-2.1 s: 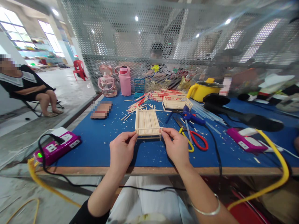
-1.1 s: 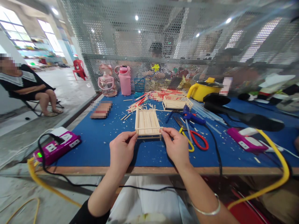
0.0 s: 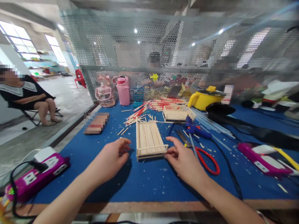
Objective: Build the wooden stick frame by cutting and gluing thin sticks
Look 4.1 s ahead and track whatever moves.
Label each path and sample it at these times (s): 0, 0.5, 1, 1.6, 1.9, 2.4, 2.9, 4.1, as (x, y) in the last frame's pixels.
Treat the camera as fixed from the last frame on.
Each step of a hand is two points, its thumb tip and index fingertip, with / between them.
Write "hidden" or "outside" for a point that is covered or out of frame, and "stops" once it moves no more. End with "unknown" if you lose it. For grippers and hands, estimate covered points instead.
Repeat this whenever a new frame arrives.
wooden stick frame: (150, 139) (156, 147) (154, 146) (148, 137) stops
left hand: (127, 150)/(131, 144) (149, 127)/(150, 117) (150, 110)/(150, 106) (126, 121)/(127, 124) (135, 148)/(131, 145) (136, 152)/(136, 152) (134, 153)/(133, 150) (133, 151)/(135, 149)
right hand: (167, 154)/(164, 140) (175, 165)/(170, 159) (174, 163)/(168, 157) (165, 153)/(164, 144) (169, 156)/(169, 141) (162, 160)/(161, 143) (166, 161)/(163, 142) (166, 165)/(161, 143)

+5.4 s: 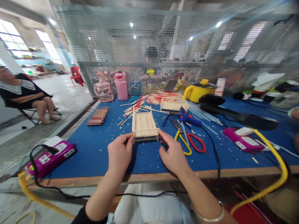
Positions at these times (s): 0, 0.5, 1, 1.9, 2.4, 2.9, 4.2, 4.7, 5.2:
wooden stick frame: (144, 125) (144, 124) (144, 126) (145, 125) (145, 125) (145, 125) (138, 118) (140, 121) (142, 127)
left hand: (133, 135)/(134, 134) (133, 135)/(134, 134) (133, 135)/(134, 134) (133, 135)/(134, 134) (133, 135)/(134, 134) (133, 135)/(134, 134) (124, 122)/(126, 123) (127, 120)/(128, 121) (131, 122)/(131, 119)
right hand: (163, 146)/(157, 128) (163, 147)/(157, 128) (163, 147)/(157, 128) (163, 147)/(157, 129) (163, 147)/(156, 128) (163, 146)/(156, 128) (165, 131)/(162, 119) (159, 122)/(155, 113) (167, 135)/(160, 124)

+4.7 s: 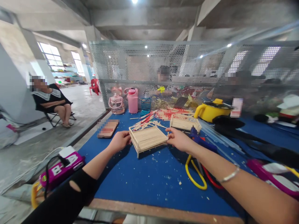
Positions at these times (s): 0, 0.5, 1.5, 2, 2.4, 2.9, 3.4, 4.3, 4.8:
wooden stick frame: (148, 139) (150, 147) stops
thin wooden stick: hidden hidden (161, 112) (171, 143) (169, 143) (175, 145) (162, 189) (191, 189) (167, 202)
left hand: (136, 137)/(136, 138) (139, 140)/(139, 136) (123, 126)/(120, 122) (159, 187)/(163, 178) (155, 179)/(154, 165) (156, 174)/(156, 163) (165, 172)/(168, 174) (191, 196)/(188, 195) (175, 204)/(175, 213)
right hand: (168, 143)/(164, 132) (176, 161)/(169, 146) (159, 115)/(160, 118) (168, 144)/(172, 147) (167, 144)/(170, 146) (172, 148)/(174, 151) (161, 189)/(159, 195) (208, 146)/(203, 140) unknown

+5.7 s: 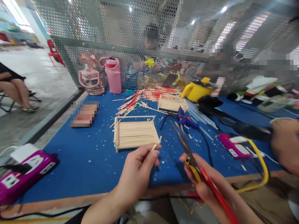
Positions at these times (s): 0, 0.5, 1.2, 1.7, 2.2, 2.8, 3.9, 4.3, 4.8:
red and yellow scissors: (193, 164) (184, 166) (185, 171) (183, 170) (179, 168) (179, 171) (178, 164) (176, 165) (179, 166)
thin wooden stick: (152, 150) (163, 155) (167, 160) (161, 157) (163, 157) hidden (160, 157) (158, 158) (157, 157)
left hand: (156, 150)/(160, 151) (165, 157)/(167, 169) (168, 163)/(175, 165) (162, 160)/(170, 157) (163, 159)/(171, 155) (159, 163)/(169, 160) (158, 157)/(167, 163) (157, 158)/(164, 158) (158, 157)/(164, 158)
right hand: (186, 168)/(180, 156) (172, 191)/(172, 159) (174, 198)/(172, 159) (170, 184)/(169, 163) (166, 172)/(173, 169) (165, 173)/(171, 171) (166, 184)/(175, 165) (166, 184)/(173, 166) (171, 174)/(181, 175)

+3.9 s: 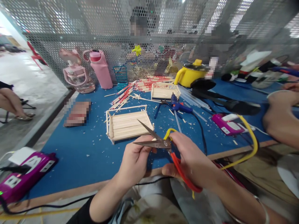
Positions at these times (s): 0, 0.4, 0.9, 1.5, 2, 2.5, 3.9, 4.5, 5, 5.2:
red and yellow scissors: (169, 146) (167, 146) (170, 147) (165, 139) (183, 126) (176, 144) (168, 137) stops
thin wooden stick: (152, 141) (150, 143) (149, 142) (151, 143) (141, 137) (137, 134) (146, 114) stops
left hand: (150, 142)/(159, 146) (150, 143)/(156, 141) (150, 142)/(155, 142) (151, 140)/(155, 140) (143, 126)/(141, 130) (141, 135)/(136, 141) (147, 124)/(147, 122) (148, 124)/(147, 125) stops
right hand: (160, 165)/(167, 148) (161, 165)/(166, 148) (164, 156)/(174, 155) (154, 155)/(170, 144) (175, 129)/(185, 143) (170, 144)/(184, 151) (144, 115)/(151, 122) stops

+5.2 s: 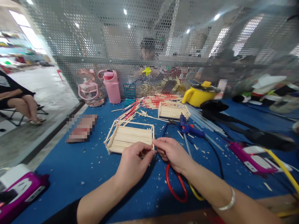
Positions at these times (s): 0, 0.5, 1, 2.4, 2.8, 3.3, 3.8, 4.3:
red and yellow scissors: (180, 176) (176, 163) (175, 162) (172, 182) (180, 170) (170, 172) (164, 174) (164, 175)
thin wooden stick: (153, 138) (151, 153) (147, 173) (145, 184) (143, 169) (144, 164) (141, 172) (143, 171)
left hand: (154, 151)/(153, 151) (161, 198)/(170, 177) (150, 175)/(153, 178) (154, 180)/(156, 178) (154, 172)/(150, 166) (146, 165)/(148, 163) (148, 170)/(152, 166) (147, 172)/(149, 168)
right hand: (151, 138)/(157, 148) (166, 191)/(172, 204) (180, 180)/(180, 165) (166, 216)/(164, 167) (168, 182)/(167, 164) (160, 196)/(160, 167) (155, 202)/(157, 166) (153, 211)/(155, 165)

